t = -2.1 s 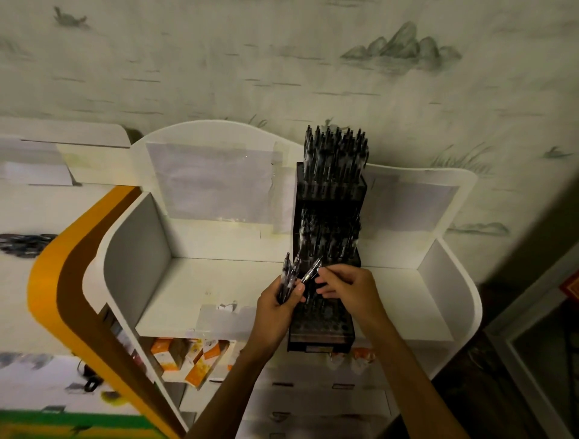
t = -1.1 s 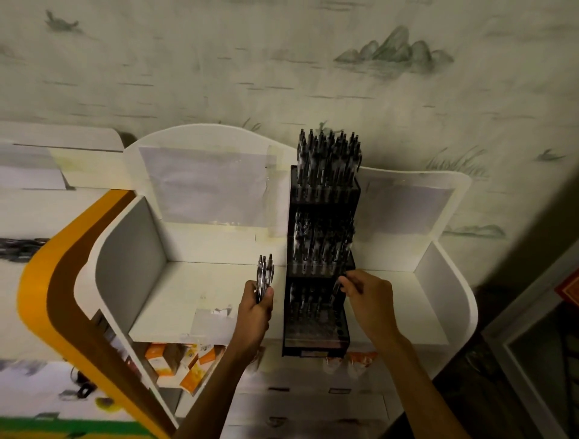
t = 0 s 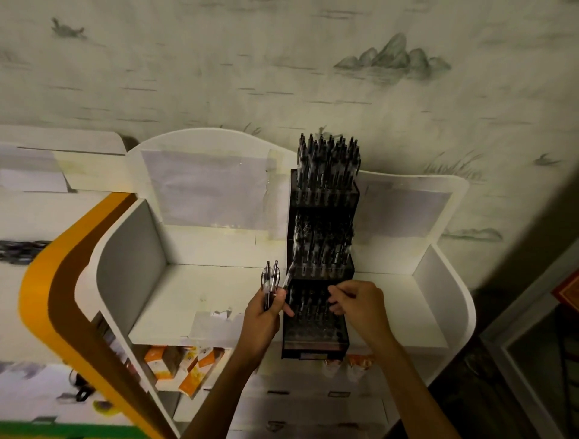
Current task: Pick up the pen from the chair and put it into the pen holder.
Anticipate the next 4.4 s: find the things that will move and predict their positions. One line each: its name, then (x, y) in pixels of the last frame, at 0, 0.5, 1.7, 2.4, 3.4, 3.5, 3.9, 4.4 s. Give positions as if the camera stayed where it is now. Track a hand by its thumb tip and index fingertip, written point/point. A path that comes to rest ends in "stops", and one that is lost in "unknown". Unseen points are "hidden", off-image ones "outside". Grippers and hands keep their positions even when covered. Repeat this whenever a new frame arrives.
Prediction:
bunch of black pens: (271, 282) (289, 289) (269, 286) (274, 287) hidden hidden hidden hidden
black gel pen: (288, 277) (311, 291) (341, 303) hidden hidden hidden hidden hidden
black gel pen: hidden hidden hidden hidden (303, 291) (302, 291) (294, 295) (292, 305)
black gel pen: hidden hidden hidden hidden (256, 290) (258, 291) (260, 288) (267, 293)
left hand: (281, 288)/(287, 293) (300, 293)/(306, 304) (273, 293)/(278, 294) (276, 294)/(276, 305) (258, 304)/(257, 311) (257, 302)/(256, 310) (258, 297)/(256, 300) (264, 301)/(263, 304)
right hand: (331, 287)/(329, 293) (321, 279)/(317, 281) (340, 292)/(338, 300) (320, 292)/(318, 301) (314, 277)/(311, 274) (310, 280)/(308, 277) (298, 286)/(299, 292) (299, 300)/(298, 302)

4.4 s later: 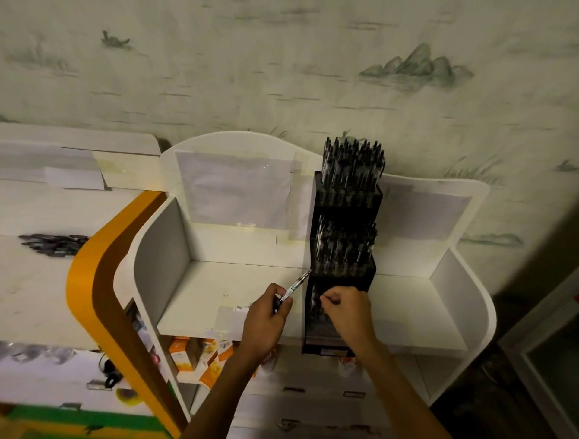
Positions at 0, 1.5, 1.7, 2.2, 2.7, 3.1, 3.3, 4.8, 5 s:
black gel pen: (292, 289) (328, 293) (326, 301) hidden hidden hidden hidden hidden hidden
left hand: (289, 296)/(288, 299) (298, 298)/(296, 285) (300, 299)/(297, 286) (294, 299)/(290, 284) (201, 304)/(195, 282) (14, 334)/(17, 307) outside (10, 250)/(34, 234) (22, 253)/(44, 236)
right hand: (321, 296)/(320, 299) (328, 282)/(332, 292) (325, 289)/(328, 299) (322, 296)/(323, 295) (223, 290)/(222, 276) (42, 314)/(44, 297) outside (57, 252)/(61, 243) (63, 252)/(65, 242)

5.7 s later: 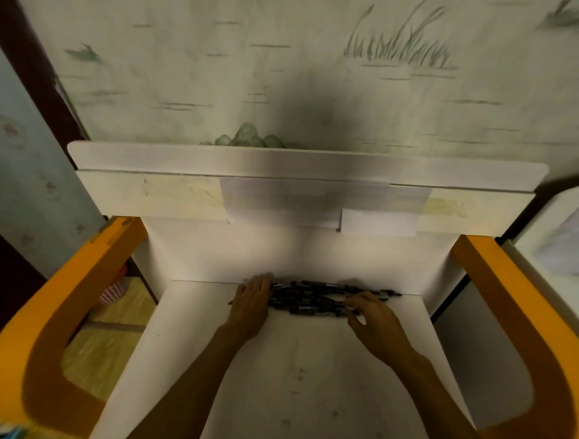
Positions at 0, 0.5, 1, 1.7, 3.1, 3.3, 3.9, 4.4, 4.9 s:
bunch of black pens: (282, 296) (278, 298) (283, 306) (252, 283) (303, 318) (307, 319) (262, 301) (254, 314) (279, 288)
left hand: (257, 305)/(269, 282) (281, 305)/(277, 285) (278, 316)/(273, 309) (270, 286)/(264, 299) (298, 321)/(299, 313) (303, 321)/(297, 314) (270, 308)/(265, 299) (266, 315)/(258, 313) (291, 301)/(278, 293)
right hand: (348, 316)/(342, 302) (355, 315)/(349, 303) (354, 310)/(349, 300) (347, 313)/(341, 303) (349, 311)/(344, 300) (345, 312)/(340, 301) (336, 312)/(331, 299) (328, 314)/(323, 301) (345, 318)/(339, 303)

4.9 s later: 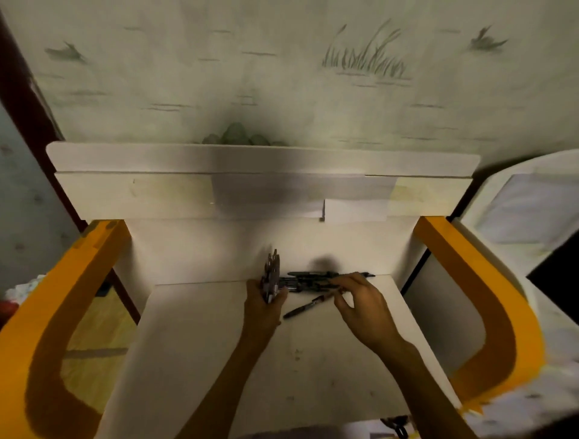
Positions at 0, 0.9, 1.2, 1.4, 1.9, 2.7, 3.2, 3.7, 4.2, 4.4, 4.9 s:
bunch of black pens: (271, 277) (574, 329) outside outside outside outside outside outside outside outside outside
left hand: (284, 287)/(271, 282) outside outside outside outside outside outside outside outside outside outside
right hand: (336, 294)/(329, 282) outside outside outside outside outside outside outside outside outside outside

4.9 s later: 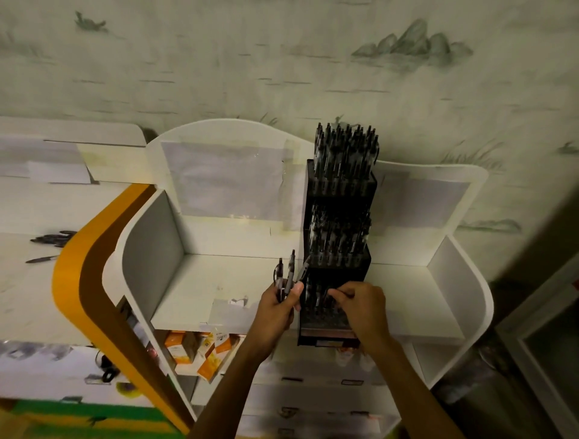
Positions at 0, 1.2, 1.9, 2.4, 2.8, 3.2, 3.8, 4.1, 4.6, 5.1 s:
bunch of black pens: (287, 276) (291, 275) (281, 277) (283, 280) (293, 284) (304, 289) (293, 282) (291, 281) (294, 285) (299, 285)
black gel pen: hidden (315, 291) (341, 293) (337, 305) (337, 304) hidden hidden hidden hidden hidden
black gel pen: hidden hidden hidden hidden hidden (322, 283) (355, 271) (354, 283) (348, 298) hidden
left hand: (300, 281)/(301, 291) (315, 291)/(308, 288) (294, 281)/(291, 294) (296, 284)/(294, 296) (306, 288)/(307, 299) (324, 294)/(327, 303) (303, 282)/(307, 297) (299, 285)/(304, 295) (300, 289)/(306, 299) (303, 291)/(310, 304)
right hand: (330, 289)/(334, 295) (326, 290)/(323, 284) (341, 289)/(342, 281) (335, 302)/(336, 299) (341, 296)/(340, 296) (328, 277)/(325, 273) (366, 260)/(368, 258) (358, 270)/(363, 267) (347, 290)/(351, 289) (343, 273)/(343, 270)

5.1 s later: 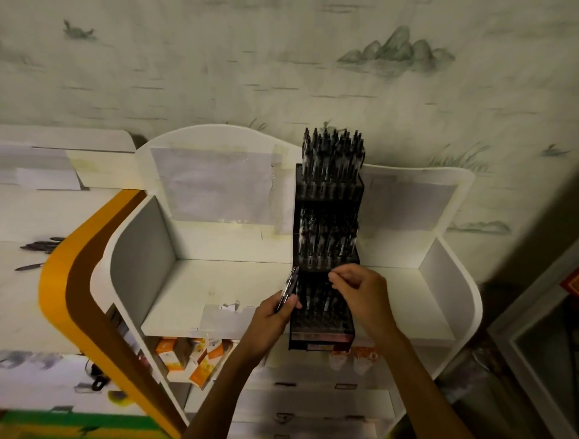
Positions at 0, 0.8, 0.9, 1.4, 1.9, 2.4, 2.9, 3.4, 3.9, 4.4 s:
bunch of black pens: (288, 289) (301, 297) hidden hidden hidden hidden hidden hidden hidden hidden
black gel pen: hidden (308, 288) (311, 284) (340, 282) (347, 290) (345, 300) (346, 301) (344, 306) hidden hidden
black gel pen: hidden hidden (299, 301) (278, 295) (281, 295) (281, 296) (280, 294) (280, 298) (281, 304) (305, 289)
left hand: (292, 295)/(299, 308) (308, 299)/(319, 309) (308, 303)/(317, 312) (282, 301)/(284, 310) (284, 302)/(285, 312) (284, 303)/(285, 312) (277, 301)/(278, 306) (275, 305)/(276, 303) (282, 309)/(284, 302) (266, 298)/(265, 290)
right hand: (331, 276)/(331, 273) (308, 286)/(306, 281) (313, 279)/(311, 275) (353, 262)/(349, 260) (352, 280)/(353, 271) (346, 290)/(344, 289) (349, 290)/(346, 295) (347, 290)/(349, 304) (286, 303)/(283, 295) (305, 297)/(306, 293)

